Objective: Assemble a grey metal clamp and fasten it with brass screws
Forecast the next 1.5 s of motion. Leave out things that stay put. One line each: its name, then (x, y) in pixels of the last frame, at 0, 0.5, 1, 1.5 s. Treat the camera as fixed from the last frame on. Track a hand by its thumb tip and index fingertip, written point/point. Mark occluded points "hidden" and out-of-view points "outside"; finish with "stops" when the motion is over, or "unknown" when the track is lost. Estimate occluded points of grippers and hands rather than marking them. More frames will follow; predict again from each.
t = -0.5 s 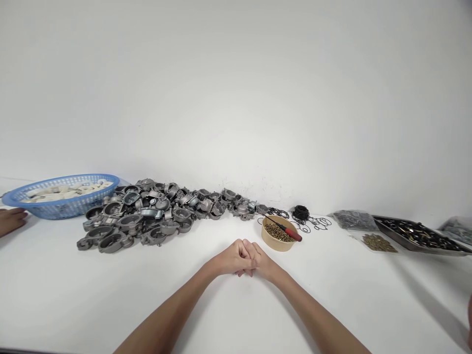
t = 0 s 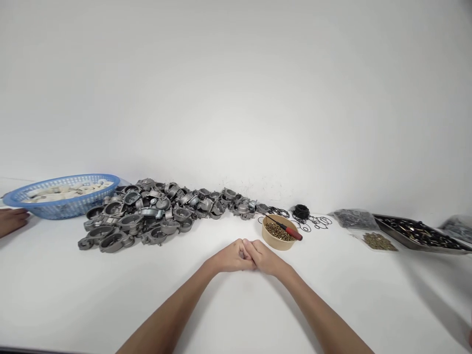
red-handled screwdriver: (288, 230) (287, 227) (326, 226) (319, 228)
left hand: (251, 265)/(249, 269) (238, 239)/(228, 247) (239, 243)/(230, 252) (239, 243)/(230, 252)
right hand: (244, 244)/(245, 259) (286, 231)/(286, 227) (324, 227)/(323, 227) (318, 228)/(318, 228)

